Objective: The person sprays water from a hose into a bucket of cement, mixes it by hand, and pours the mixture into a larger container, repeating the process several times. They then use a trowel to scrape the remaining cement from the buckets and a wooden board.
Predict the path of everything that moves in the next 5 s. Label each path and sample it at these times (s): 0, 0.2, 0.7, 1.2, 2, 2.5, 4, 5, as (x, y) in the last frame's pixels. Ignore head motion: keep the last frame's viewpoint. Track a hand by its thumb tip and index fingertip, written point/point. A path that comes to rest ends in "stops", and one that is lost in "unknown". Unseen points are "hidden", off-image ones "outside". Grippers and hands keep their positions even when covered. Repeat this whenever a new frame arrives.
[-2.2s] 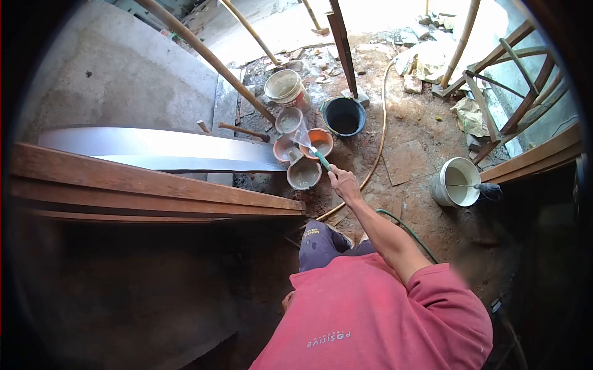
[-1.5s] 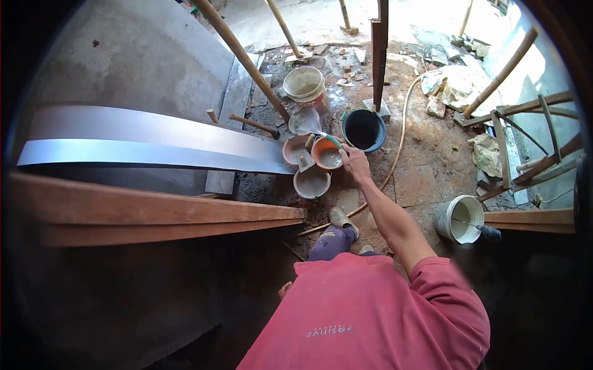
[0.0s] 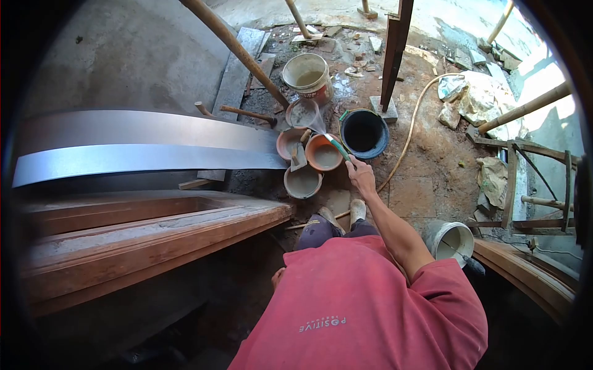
green hose with white nozzle: (340, 149) (348, 160) (346, 171) (335, 173) (330, 153) stops
left hand: (285, 266)/(285, 266) (287, 265)/(285, 263) (288, 265)/(287, 264) (281, 251)/(281, 252) (328, 168)/(326, 162) (327, 169)/(327, 169) (335, 160)/(334, 166) (330, 162)/(326, 169)
right hand: (348, 159)/(350, 154) (356, 168)/(358, 163) (355, 178)/(356, 173) (345, 182)/(347, 176) (336, 165)/(340, 162) stops

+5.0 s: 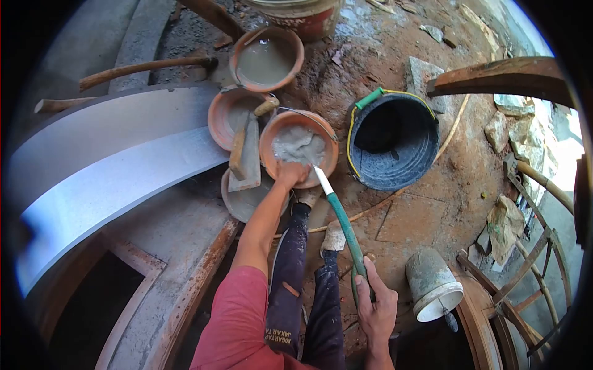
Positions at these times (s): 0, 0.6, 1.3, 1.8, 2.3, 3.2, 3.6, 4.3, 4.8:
green hose with white nozzle: (346, 225) (349, 219) outside outside outside outside outside outside outside
small orange bucket: (298, 148) (303, 146) (308, 155) (297, 153) (267, 107) (180, 5) outside outside outside
left hand: (308, 162)/(298, 169) (309, 174)/(305, 172) (307, 185)/(294, 182) (291, 192)/(282, 188) (255, 143)/(248, 144) (132, 42)/(127, 50) outside outside outside
right hand: (360, 276)/(368, 259) (380, 295)/(391, 270) outside outside outside outside outside outside (424, 13)/(423, 3)

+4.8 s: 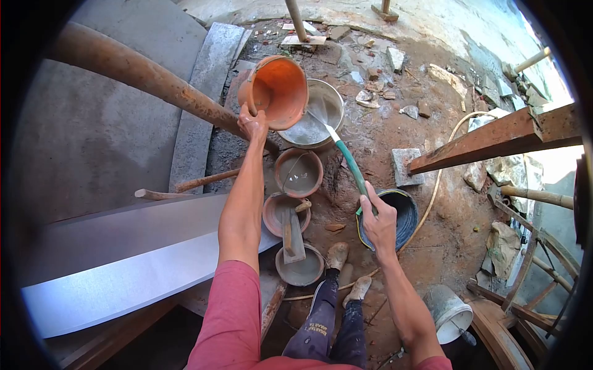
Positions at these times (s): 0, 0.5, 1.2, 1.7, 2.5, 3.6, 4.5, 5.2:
green hose with white nozzle: (351, 163) (358, 184) (365, 182) (369, 178) (348, 163) (339, 150) (353, 152) (359, 153)
small orange bucket: (274, 92) (291, 101) (297, 109) (282, 99) (259, 113) (207, 135) (230, 145) (230, 145)
left hand: (260, 109)/(253, 107) (279, 115)/(269, 113) (297, 119)/(290, 114) (282, 117)/(274, 118) (261, 159)/(259, 161) (205, 149)/(206, 154) (282, 175)/(276, 178) (286, 168)/(276, 165)
right hand: (365, 195)/(369, 181) (386, 230)/(389, 210) (396, 239)/(400, 216) (392, 221)/(395, 204) (364, 182)/(367, 169) (359, 177)/(362, 168) (371, 181)/(376, 171) (377, 187)/(383, 172)

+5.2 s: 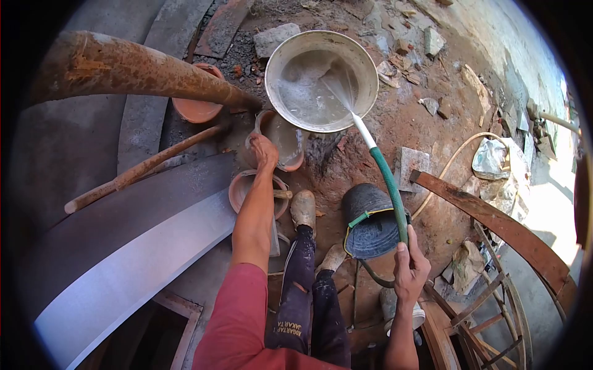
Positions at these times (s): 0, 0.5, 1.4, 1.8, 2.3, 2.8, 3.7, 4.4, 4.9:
green hose with white nozzle: (391, 183) (388, 192) (408, 304) (375, 304) (363, 265) (346, 272) (352, 248) (353, 202) (348, 210)
small cement-stained orange bucket: (278, 142) (233, 132) (281, 167) (292, 161) (301, 156) (296, 156) stops
left hand: (268, 141)/(256, 135) (253, 125)/(252, 112) (275, 188)/(256, 185) (291, 185)/(272, 185) (302, 174)/(286, 177) (292, 175)/(293, 178) (299, 178)/(296, 171) (300, 167)/(300, 166) (294, 167)/(283, 155)
right hand: (403, 244)/(413, 224) (395, 250)/(402, 230) (416, 343)/(426, 328) (394, 337)/(402, 321) (384, 309)/(390, 292) (372, 311)/(377, 294) (376, 281)/(378, 265) (376, 246)/(377, 225) (370, 248)/(371, 230)

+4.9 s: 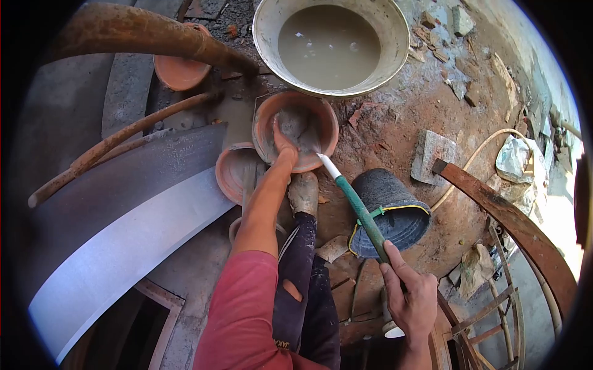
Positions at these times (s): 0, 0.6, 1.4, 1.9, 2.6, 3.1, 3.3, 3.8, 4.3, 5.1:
green hose with white nozzle: (360, 210) (343, 208) (351, 183) (344, 180) (348, 178) (346, 176) (344, 178) (348, 185) (339, 194) (390, 222)
small cement-stained orange bucket: (296, 130) (296, 130) (296, 130) (296, 130) (296, 130) (296, 130) (296, 130) (296, 130) (285, 128) (277, 131)
left hand: (295, 143)/(282, 129) (263, 156)/(258, 141) (301, 144)/(302, 140) (316, 143)/(312, 144) (309, 143)/(306, 142) (303, 142)/(294, 141) (316, 135)/(314, 136) (307, 166)/(300, 154) (271, 130)/(275, 127) (269, 127)/(257, 116)
right hand: (386, 268)/(391, 243) (376, 264)/(377, 239) (377, 241)/(381, 213) (367, 235)/(369, 211) (368, 231)/(372, 206) (367, 226)/(372, 203) (368, 230)/(371, 206) (372, 236)/(376, 212) (370, 258)/(378, 231) (409, 291)/(419, 265)

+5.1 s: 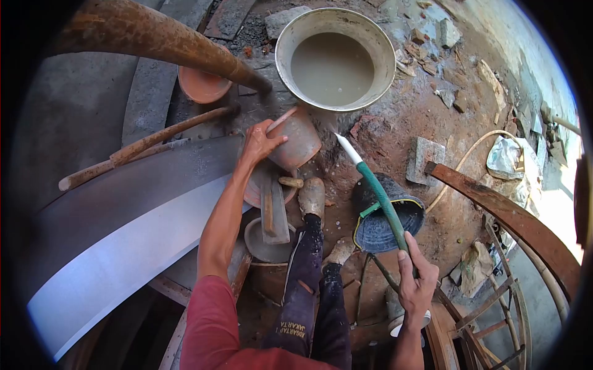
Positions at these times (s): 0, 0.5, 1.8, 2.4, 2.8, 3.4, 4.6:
green hose with white nozzle: (384, 200) (387, 236) (348, 192) (324, 195) (317, 193) (366, 211) (401, 184)
small cement-stained orange bucket: (292, 141) (306, 141) (307, 141) (307, 141) (307, 141) (319, 143) (183, 119)
left hand: (286, 136)/(276, 127) (324, 171)/(325, 167) (314, 162)/(309, 162) (267, 128)/(268, 121) (275, 126)/(275, 123) (300, 146)/(291, 146) (169, 153)/(163, 162)
right hand: (403, 253)/(410, 232) (404, 288)/(411, 269) (372, 236)/(374, 215) (351, 247)/(353, 225) (344, 245)/(346, 223) (385, 256)/(391, 238) (417, 231)/(423, 207)

